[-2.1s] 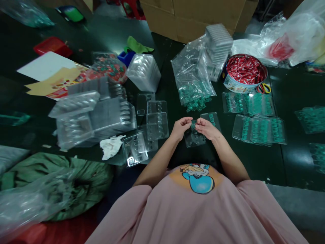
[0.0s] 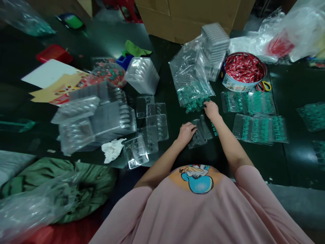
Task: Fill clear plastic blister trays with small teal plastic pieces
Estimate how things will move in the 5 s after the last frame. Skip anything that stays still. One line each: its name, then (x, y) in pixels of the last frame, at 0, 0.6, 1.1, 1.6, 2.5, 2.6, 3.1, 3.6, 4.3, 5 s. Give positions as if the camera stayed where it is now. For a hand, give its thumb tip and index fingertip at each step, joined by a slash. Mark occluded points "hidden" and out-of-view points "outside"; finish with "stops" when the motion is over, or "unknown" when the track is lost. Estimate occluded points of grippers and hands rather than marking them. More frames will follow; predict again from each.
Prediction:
small teal plastic piece: (205, 105) (196, 121) (192, 127) (191, 129) (192, 131) (192, 131) (193, 131) stops
left hand: (197, 129)/(198, 128) (196, 121)/(195, 117) (192, 130)/(191, 126) (190, 131)/(190, 127) (192, 134)/(190, 130) (193, 133)/(190, 129) (193, 131)/(189, 127) (193, 131)/(190, 127) (193, 132)/(192, 127) (196, 130)/(193, 127)
right hand: (206, 108)/(203, 105) (197, 123)/(196, 122) (193, 130)/(195, 131) (191, 132)/(192, 129) (192, 135)/(194, 135) (193, 133)/(194, 134) (195, 132)/(196, 132) (195, 130)/(197, 130) (196, 133)/(200, 131) (196, 132)/(201, 130)

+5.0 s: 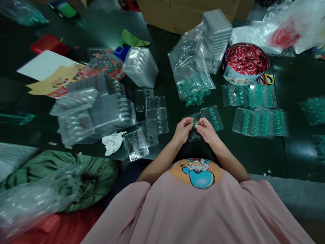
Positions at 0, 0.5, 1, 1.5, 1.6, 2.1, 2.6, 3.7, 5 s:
left hand: (196, 123)/(193, 120) (193, 126)/(192, 121) (194, 123)/(191, 120) (192, 126)/(191, 120) (191, 124)/(192, 119) (193, 124)/(192, 120) (195, 123)/(194, 120) (194, 126)/(199, 126) (195, 117)/(195, 112)
right hand: (195, 125)/(200, 124) (197, 127)/(202, 127) (195, 127)/(200, 125) (197, 130)/(200, 128) (197, 129)/(201, 127) (197, 125)/(201, 124) (198, 122)/(201, 120) (200, 124)/(197, 125) (199, 116)/(199, 115)

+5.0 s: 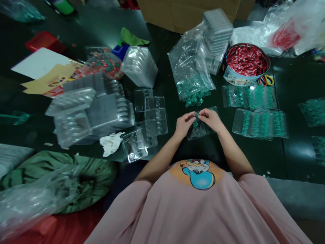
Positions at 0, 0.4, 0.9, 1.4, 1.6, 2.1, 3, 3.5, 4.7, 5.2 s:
small teal plastic piece: (197, 116) (196, 123) (195, 124) (196, 127) (196, 131) (195, 145) (202, 143) (198, 138) stops
left hand: (195, 118)/(195, 113) (194, 125)/(194, 123) (194, 127)/(194, 124) (195, 130)/(195, 127) (196, 134)/(195, 130) (195, 147)/(194, 143) (200, 146)/(198, 141) (197, 139)/(196, 137) (196, 139)/(194, 134) (196, 138)/(194, 133)
right hand: (198, 117)/(199, 116) (197, 124)/(195, 122) (196, 125)/(195, 124) (197, 127)/(197, 127) (197, 131)/(196, 131) (195, 146)/(195, 144) (203, 145)/(202, 145) (199, 139)/(199, 137) (199, 140)/(199, 141) (198, 140)/(202, 139)

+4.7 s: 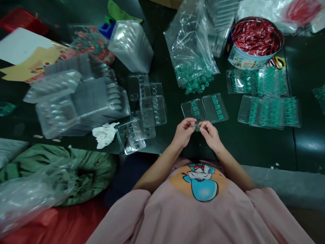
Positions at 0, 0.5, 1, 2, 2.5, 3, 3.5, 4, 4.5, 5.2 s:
small teal plastic piece: (197, 127) (199, 126) (204, 128) (198, 120) (197, 119) hidden hidden hidden hidden hidden
small teal plastic piece: hidden hidden hidden hidden hidden hidden (205, 85) (204, 111) (199, 120) (196, 123)
left hand: (197, 129)/(196, 122) (197, 127)/(195, 122) (202, 130)/(200, 126) (195, 120)/(197, 119) (193, 119)/(198, 118) (198, 120)/(199, 117) (197, 120)/(198, 117) (198, 120)/(201, 116) (196, 121)/(201, 115) (190, 122)/(195, 120)
right hand: (201, 129)/(201, 130) (199, 129)/(204, 128) (207, 128)/(209, 128) (202, 119)/(199, 118) (201, 117)/(197, 118) (205, 112)/(201, 110) (206, 83)/(205, 83) (204, 114)/(203, 109) (203, 124)/(201, 119) (199, 126)/(195, 123)

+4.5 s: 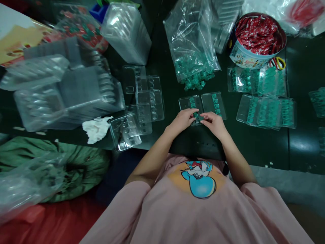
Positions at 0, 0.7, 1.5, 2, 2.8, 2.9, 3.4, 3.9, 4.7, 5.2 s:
clear blister tray with teal pieces: (191, 110) (191, 110) (188, 113) (192, 109) (210, 116) (236, 126) hidden hidden (301, 146) (301, 146)
clear blister tray with teal pieces: (214, 106) (214, 106) (207, 105) (209, 108) (214, 114) (240, 125) hidden hidden (302, 144) (302, 144)
empty clear blister tray: (150, 106) (150, 106) (150, 106) (150, 106) (150, 106) (150, 106) (150, 106) (146, 108) (199, 114) (208, 114)
empty clear blister tray: (148, 88) (148, 88) (148, 88) (148, 88) (148, 88) (148, 88) (148, 88) (148, 88) (160, 95) (183, 119)
small teal plastic piece: (198, 117) (194, 120) (192, 123) hidden hidden hidden hidden hidden hidden hidden
left hand: (194, 118)/(199, 112) (189, 119)/(193, 118) (179, 119)/(183, 110) (182, 116)/(176, 100) (208, 125)/(205, 112) (215, 132)/(216, 121) (201, 127)/(202, 120) (158, 120)/(156, 110) (174, 111)/(174, 102) (196, 141)/(198, 132)
right hand: (201, 121)/(200, 116) (197, 123)/(193, 120) (215, 108)/(213, 102) (221, 110)/(219, 103) (224, 114)/(226, 104) (259, 126)/(261, 114) unknown

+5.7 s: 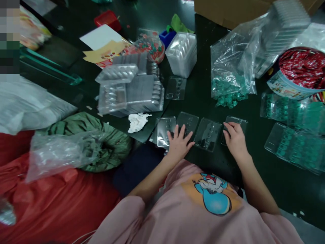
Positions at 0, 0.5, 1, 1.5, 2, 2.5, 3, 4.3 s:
empty clear blister tray: (235, 131) (242, 133) stops
empty clear blister tray: (186, 127) (196, 126) (196, 125) stops
empty clear blister tray: (166, 131) (173, 120) stops
clear plastic bag of teal pieces: (234, 64) (234, 64) (233, 63) (232, 58) (225, 65) (227, 68) stops
small teal plastic piece: hidden hidden hidden hidden hidden (238, 105) (231, 123) hidden
left hand: (192, 143)/(192, 133) (194, 140)/(197, 126) (205, 121)/(209, 111) (220, 89)/(222, 90) (212, 89)/(214, 84) (223, 114)/(225, 109) (229, 127)/(230, 121) (223, 127)/(226, 127)
right hand: (226, 132)/(223, 123) (231, 127)/(227, 122) (235, 102)/(233, 96) (244, 90)/(239, 86) (235, 99)/(236, 93) (240, 106)/(239, 104) (231, 123)/(232, 124) (244, 130)/(241, 129)

